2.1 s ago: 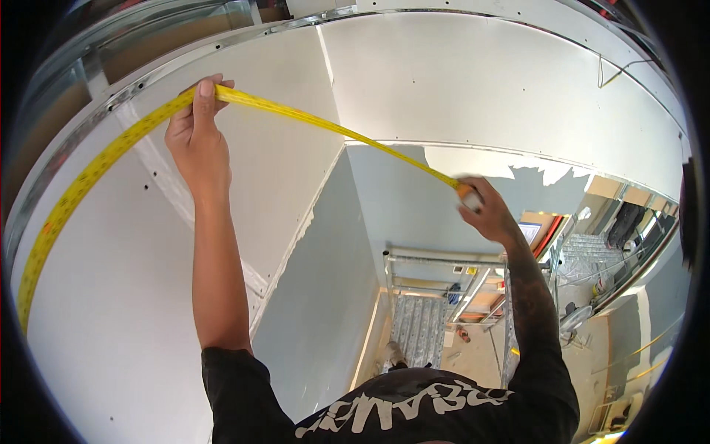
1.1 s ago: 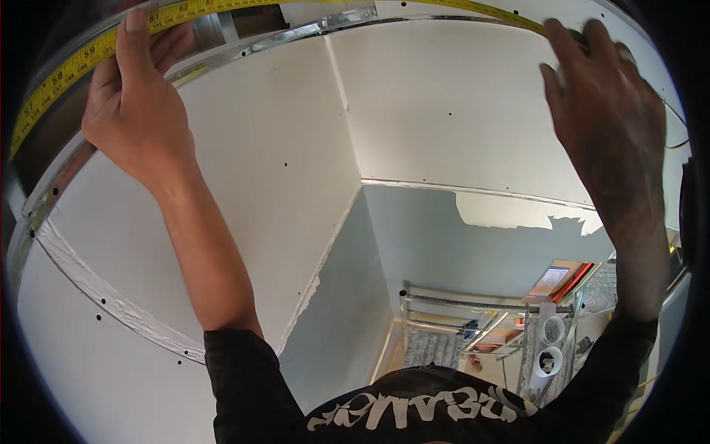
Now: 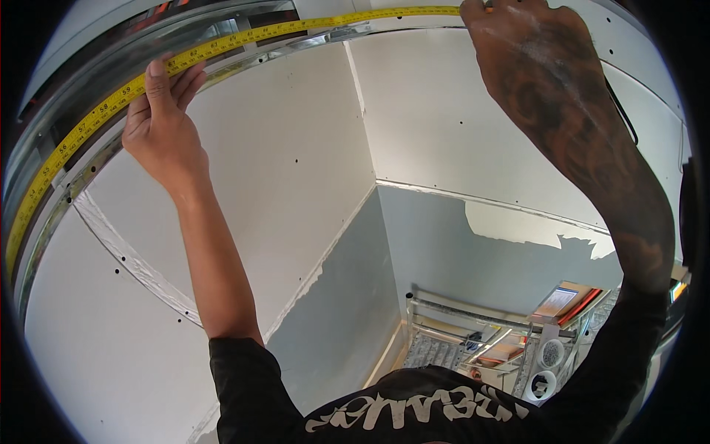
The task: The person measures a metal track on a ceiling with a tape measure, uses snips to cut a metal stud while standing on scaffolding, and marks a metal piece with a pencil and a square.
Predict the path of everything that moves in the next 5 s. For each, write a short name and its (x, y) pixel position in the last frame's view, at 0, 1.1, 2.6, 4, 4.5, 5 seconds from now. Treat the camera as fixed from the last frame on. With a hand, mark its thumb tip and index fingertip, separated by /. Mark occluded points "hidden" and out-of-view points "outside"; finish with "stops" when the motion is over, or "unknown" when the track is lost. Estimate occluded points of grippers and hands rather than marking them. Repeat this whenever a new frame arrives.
yellow tape measure: (479, 11) (350, 420) outside outside outside outside
left hand: (156, 63)/(175, 61) outside outside (449, 379)/(441, 374) (401, 382)/(393, 375) (391, 387)/(383, 378)
right hand: (511, 52)/(534, 55) (363, 410)/(362, 404) outside outside outside outside

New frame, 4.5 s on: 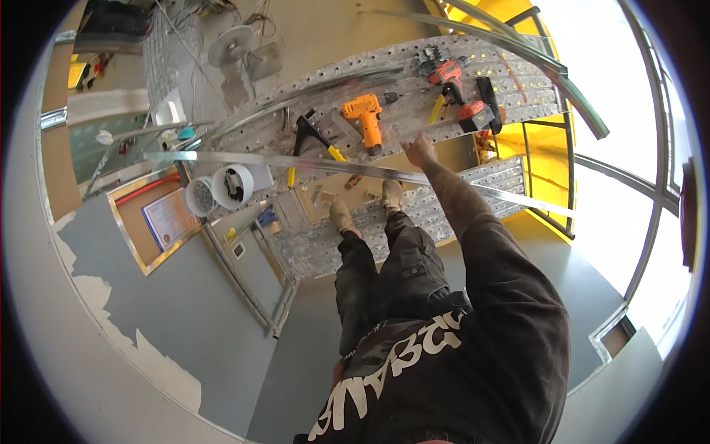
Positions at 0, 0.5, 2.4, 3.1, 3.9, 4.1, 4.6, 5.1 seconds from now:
yellow tape measure: (409, 148) (395, 125) (402, 126) stops
red cordless drill: (461, 92) (461, 92) (461, 92) (483, 86) (505, 89) stops
yellow-handled tin snips: (440, 102) (440, 102) (440, 102) (440, 102) (440, 102) (441, 97) (444, 215) (511, 348)
left hand: (335, 345)/(334, 353) (344, 350)/(343, 356) (337, 335)/(334, 338) (329, 318)/(326, 323) (328, 303)/(326, 309) (328, 295)/(327, 300) (317, 264)/(325, 265) (542, 304)/(536, 314)
right hand: (400, 144)/(421, 132) (388, 124)/(410, 112) (440, 138)/(445, 134) (479, 100)/(481, 96) (449, 99)/(453, 98) (450, 104)/(455, 103) (466, 229)/(461, 212) (512, 360)/(525, 317)

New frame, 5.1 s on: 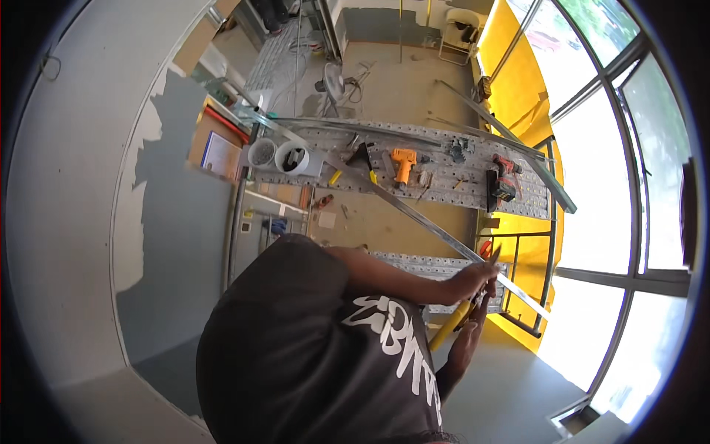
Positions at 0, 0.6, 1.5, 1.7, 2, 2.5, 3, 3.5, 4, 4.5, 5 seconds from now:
yellow-handled tin snips: (470, 297) (541, 371) (537, 387) (539, 381) (558, 363) (560, 345) (551, 335) (534, 313) (541, 290) (584, 353) (584, 316)
long silver metal stud: (399, 205) (399, 205) (482, 273) (467, 264) (450, 266) (449, 257) (435, 245) (421, 232) (478, 245) (485, 244) (512, 255)
left hand: (498, 268)/(494, 285) (536, 329)/(530, 327) (504, 291)/(508, 284) (503, 293)/(505, 288) (500, 311)/(505, 302) (511, 321)/(518, 308) (489, 301)/(493, 289) (443, 268)/(449, 253) (497, 283)/(505, 274) (508, 267)/(512, 265) (515, 269)/(522, 267)
right hand: (470, 318)/(484, 295) (524, 377)/(533, 366) (531, 393)/(531, 387) (536, 387)/(536, 382) (549, 374)/(559, 365) (553, 352)/(567, 343) (544, 343)/(558, 331) (535, 326)/(542, 310) (545, 308)/(553, 290) (572, 352)/(578, 351) (573, 320)/(575, 311)

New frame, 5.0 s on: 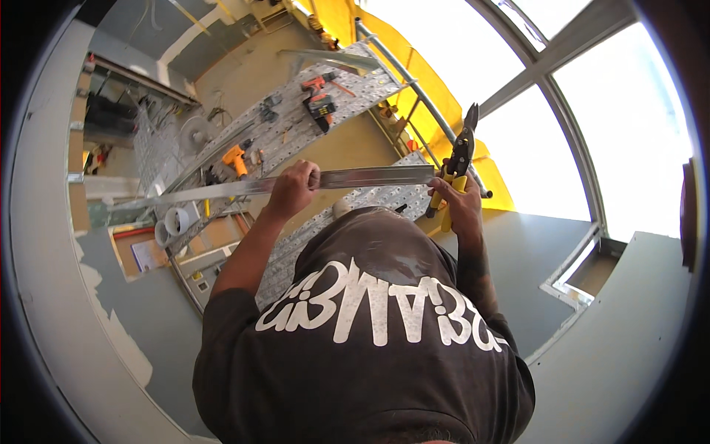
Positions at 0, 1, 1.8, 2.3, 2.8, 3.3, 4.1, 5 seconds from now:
yellow-handled tin snips: (458, 164) (457, 178) (452, 179) (449, 175) (448, 169) (475, 198) (473, 200) (466, 193)
long silver metal stud: (264, 185) (270, 199) (280, 199) (274, 199) (277, 192) (283, 187) (276, 192) (275, 173)
left hand: (314, 183)/(313, 177) (307, 187)/(308, 189) (304, 193)/(302, 191) (335, 170)/(328, 170) (411, 200)/(401, 180) (417, 195)/(395, 176) (422, 199)/(393, 183) (419, 175)/(386, 161)
right hand: (435, 181)/(444, 166) (433, 199)/(439, 182) (428, 203)/(434, 187) (427, 198)/(432, 183) (430, 191)/(434, 178) (493, 219)/(484, 191) (498, 221)/(484, 192) (473, 220)/(471, 189)

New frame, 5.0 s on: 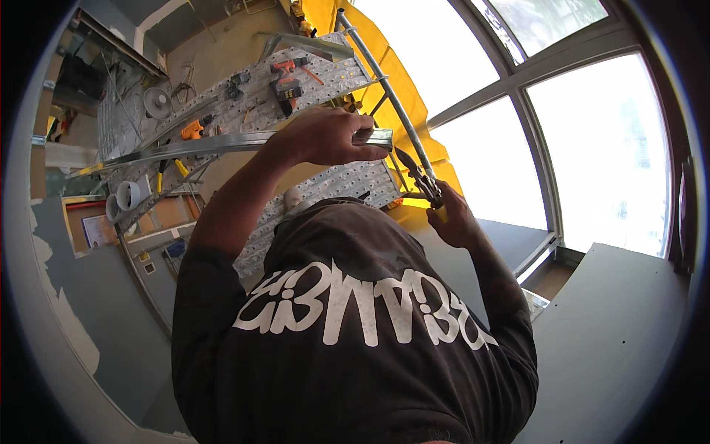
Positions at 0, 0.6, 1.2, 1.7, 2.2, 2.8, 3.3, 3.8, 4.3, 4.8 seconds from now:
yellow-handled tin snips: (426, 185) (434, 185) (432, 188) (430, 192) (439, 192) (388, 173) (383, 163) (375, 160) (378, 161) (407, 170)
long silver metal stud: (233, 142) (231, 152) (233, 156) (235, 156) (241, 155) (247, 143) (235, 146) (220, 154) (205, 151) (214, 134)
left hand: (382, 159)/(349, 142) (386, 168)/(352, 152) (387, 173)/(355, 157) (383, 181)/(356, 159) (380, 178)/(360, 157) (374, 164)/(380, 126) (373, 162)/(376, 122) (367, 151)/(364, 112) (368, 149)/(371, 118) (385, 129)/(372, 124)
right hand: (431, 213)/(431, 183) (449, 215)/(445, 182) (447, 217)/(443, 184) (440, 215)/(437, 194) (443, 217)/(444, 188) (383, 194)/(397, 164) (374, 185)/(394, 155) (369, 190)/(392, 157) (374, 191)/(389, 167) (395, 195)/(406, 177)

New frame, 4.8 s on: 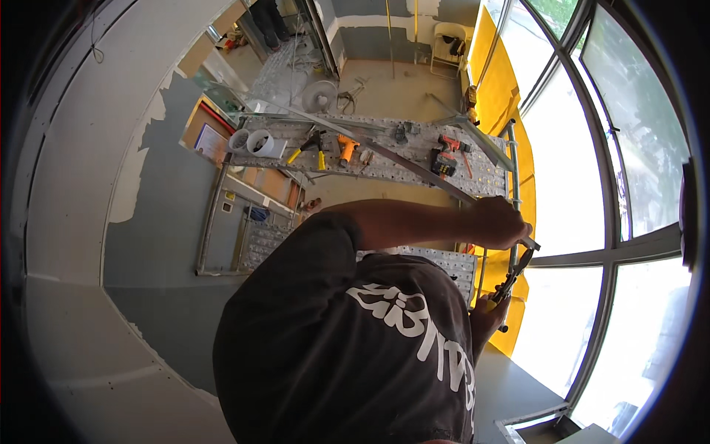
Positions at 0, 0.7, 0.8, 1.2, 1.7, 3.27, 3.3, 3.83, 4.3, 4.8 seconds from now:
yellow-handled tin snips: (507, 284) (494, 286) (494, 285) (493, 280) (495, 276) (490, 277) (490, 277) (489, 275) (489, 274) (493, 265)
long silver metal stud: (402, 161) (425, 163) (425, 161) (422, 160) (417, 157) (432, 173) (432, 172) (435, 171) (428, 154) (414, 146)
left hand: (519, 243)/(512, 234) (519, 241)/(504, 235) (520, 241)/(504, 237) (523, 238)/(508, 234) (519, 239)/(504, 234) (516, 241)/(504, 220) (516, 240)/(504, 220) (516, 236)/(507, 220) (511, 244)/(507, 229) (507, 239)/(505, 223)
right hand: (487, 298)/(502, 290) (473, 305)/(486, 300) (474, 306)/(487, 301) (473, 299)/(484, 296) (473, 298)/(490, 287) (468, 299)/(482, 296) (468, 298)/(482, 295) (468, 292)/(481, 290) (471, 290)/(478, 288) (475, 279)/(483, 279)

